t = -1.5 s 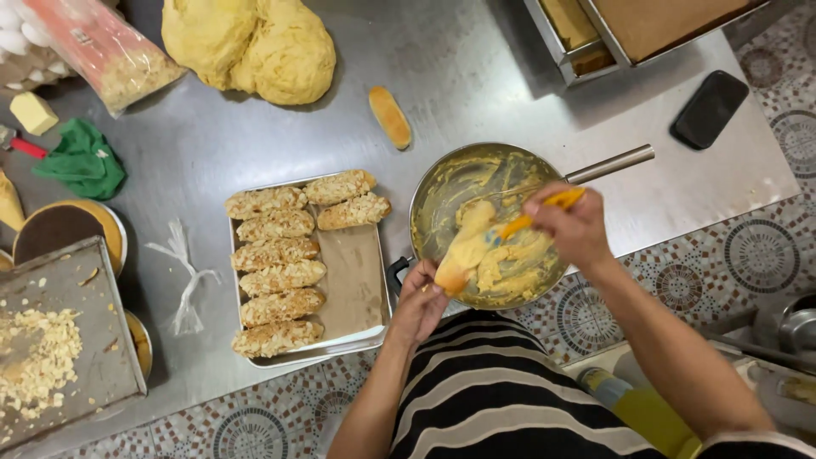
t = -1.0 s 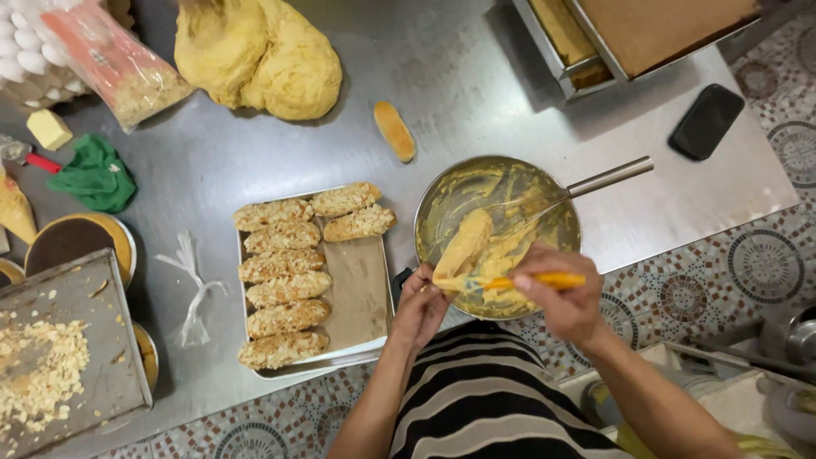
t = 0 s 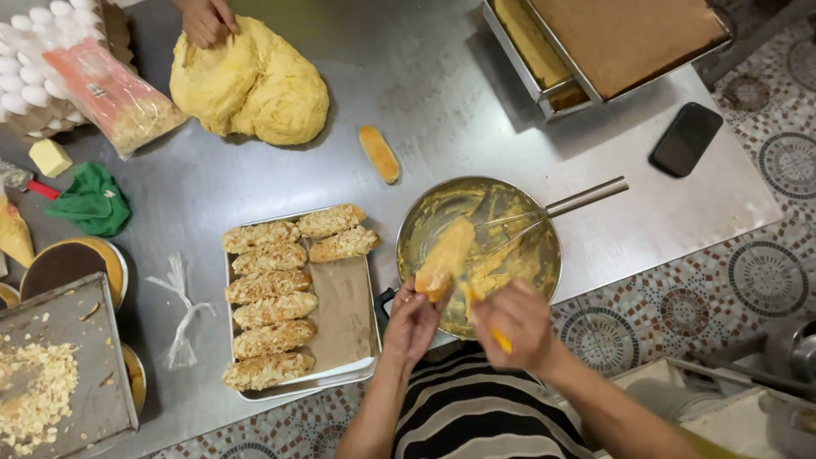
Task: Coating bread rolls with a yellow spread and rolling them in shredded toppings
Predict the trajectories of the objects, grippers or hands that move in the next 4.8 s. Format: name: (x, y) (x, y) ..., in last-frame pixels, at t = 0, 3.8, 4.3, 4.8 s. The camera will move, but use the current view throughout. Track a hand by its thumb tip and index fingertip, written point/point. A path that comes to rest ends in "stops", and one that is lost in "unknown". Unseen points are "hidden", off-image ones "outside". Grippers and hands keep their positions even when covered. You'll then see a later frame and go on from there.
oblong bread roll: (444, 258) outside outside outside
orange-handled spatula: (486, 319) hidden hidden (449, 313)
left hand: (425, 295)/(419, 284) (48, 417)/(28, 418) outside outside

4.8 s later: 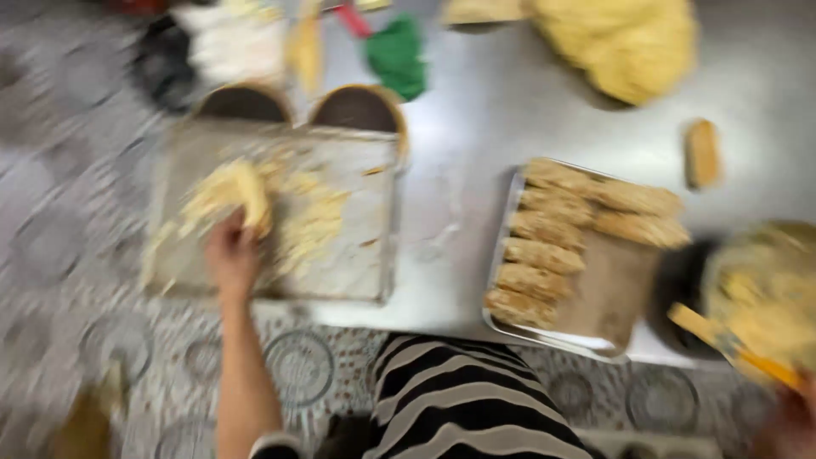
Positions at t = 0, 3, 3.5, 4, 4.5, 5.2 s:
oblong bread roll: (252, 198) (640, 259) (629, 259) stops
oblong bread roll: (701, 153) (701, 153) (703, 153) (726, 137) (798, 373) (806, 396)
orange-handled spatula: (739, 351) hidden hidden outside outside outside
left hand: (241, 232)/(232, 231) (688, 274)/(681, 267) (686, 189)/(688, 181) (744, 151)/(721, 121) (789, 373)/(757, 348) (760, 419)/(748, 389)

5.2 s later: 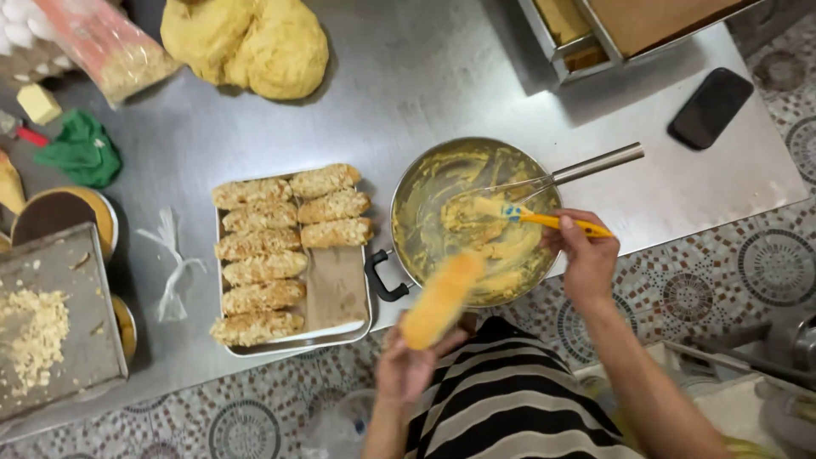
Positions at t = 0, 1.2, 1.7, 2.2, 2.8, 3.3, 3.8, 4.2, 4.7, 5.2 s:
oblong bread roll: (441, 300) (359, 246) (425, 264) (446, 268) (460, 270) (454, 250) (451, 255) (432, 235) (425, 278) (201, 379)
orange-handled spatula: (538, 218) (484, 257) (510, 240) (528, 247) (550, 223) (548, 226) (546, 233) (468, 323) (516, 256) hidden
left hand: (412, 339)/(409, 313) (372, 283)/(368, 283) (393, 277)/(393, 275) (411, 292)/(409, 288) (424, 292)/(423, 289) (418, 274)/(416, 271) (405, 284)/(412, 265) (399, 274)/(398, 271) (382, 312)/(385, 302) (197, 398)/(211, 386)
right hand: (557, 221)/(551, 217) (482, 252)/(482, 255) (537, 226)/(537, 231) (528, 251)/(525, 252) (549, 220)/(546, 222) (530, 234)/(528, 243) (560, 238)/(553, 242) (477, 318)/(476, 324) (519, 265)/(517, 240) (326, 314)/(318, 309)

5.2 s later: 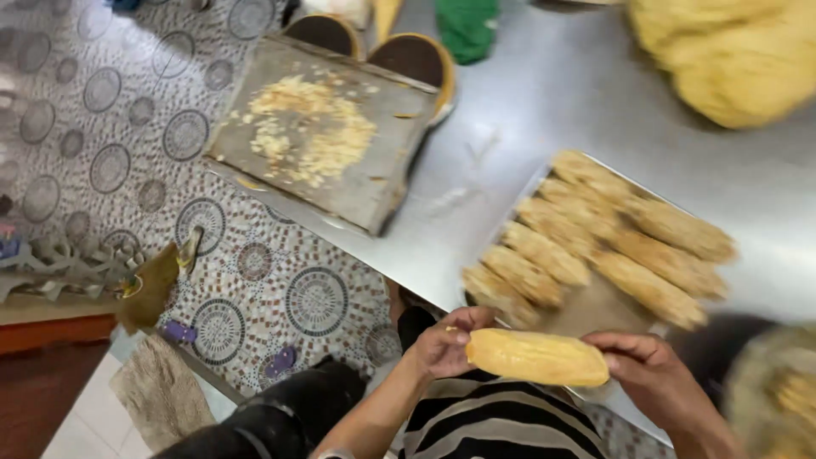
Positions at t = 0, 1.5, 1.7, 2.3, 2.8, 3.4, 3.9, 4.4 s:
oblong bread roll: (537, 357) (430, 212) (425, 206) (380, 182) (331, 134) (329, 127) (336, 111) (335, 134)
pile of flaked topping: (309, 130) (306, 109) (299, 119) (277, 88) (266, 87) stops
left hand: (463, 335)/(468, 329) (319, 126)/(337, 104) (342, 141)/(364, 122) (294, 100)/(301, 89) (285, 108)/(298, 110) (297, 131)/(302, 132) (301, 99)/(306, 93) (300, 124)/(308, 123)
right hand: (600, 359)/(582, 339) (437, 237)/(445, 228) (432, 232)/(441, 224) (401, 198)/(404, 197) (377, 141)/(379, 139) (347, 138)/(351, 143) (372, 117)/(370, 109) (370, 138)/(371, 134)

